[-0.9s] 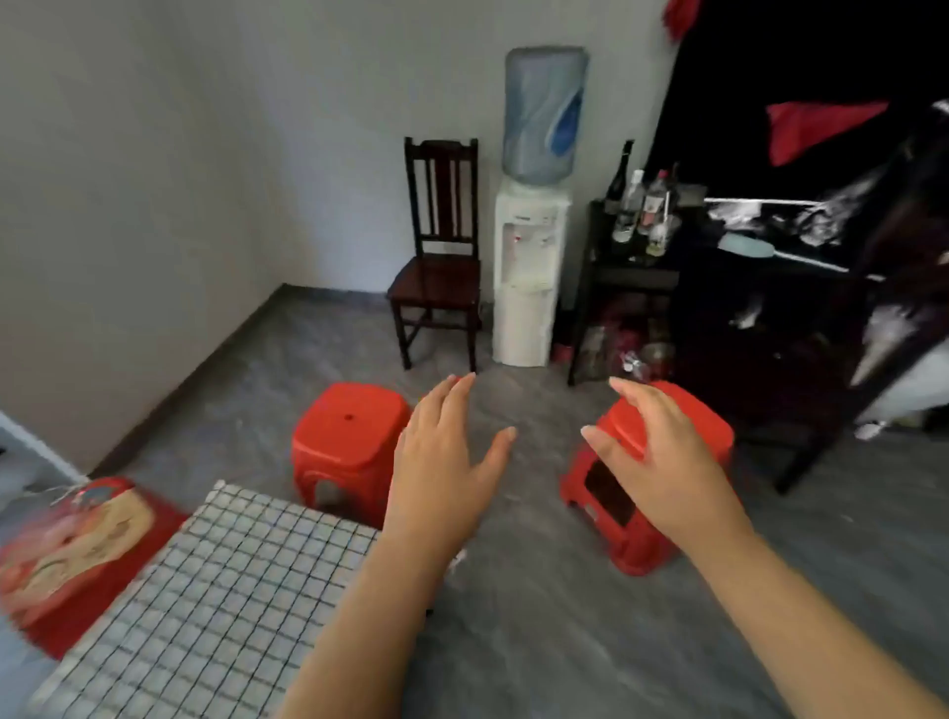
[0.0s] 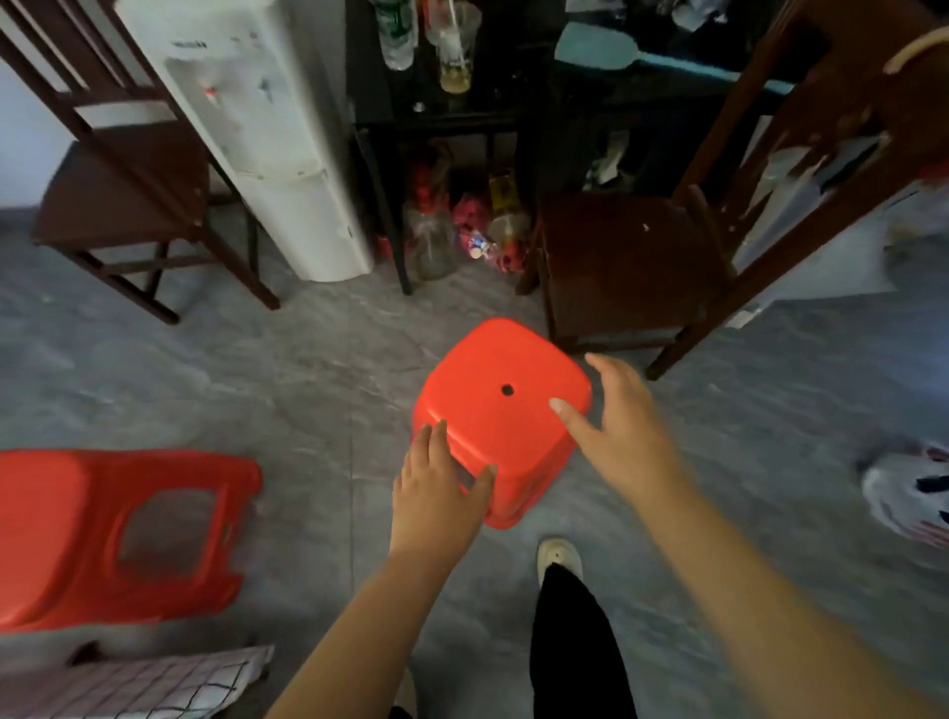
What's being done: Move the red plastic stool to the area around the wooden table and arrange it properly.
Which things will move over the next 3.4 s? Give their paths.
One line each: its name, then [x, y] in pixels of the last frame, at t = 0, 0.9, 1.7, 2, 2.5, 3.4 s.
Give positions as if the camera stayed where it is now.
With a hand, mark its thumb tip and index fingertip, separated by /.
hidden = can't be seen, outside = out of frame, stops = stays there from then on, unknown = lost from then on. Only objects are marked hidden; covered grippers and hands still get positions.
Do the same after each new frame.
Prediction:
red plastic stool: [506, 397] [504, 388] [486, 626] outside outside outside
left hand: [500, 464]/[439, 420] [505, 406]/[431, 414] [470, 650]/[382, 590] outside outside outside
right hand: [553, 403]/[589, 355] [514, 382]/[541, 330] [513, 627]/[580, 572] outside outside outside

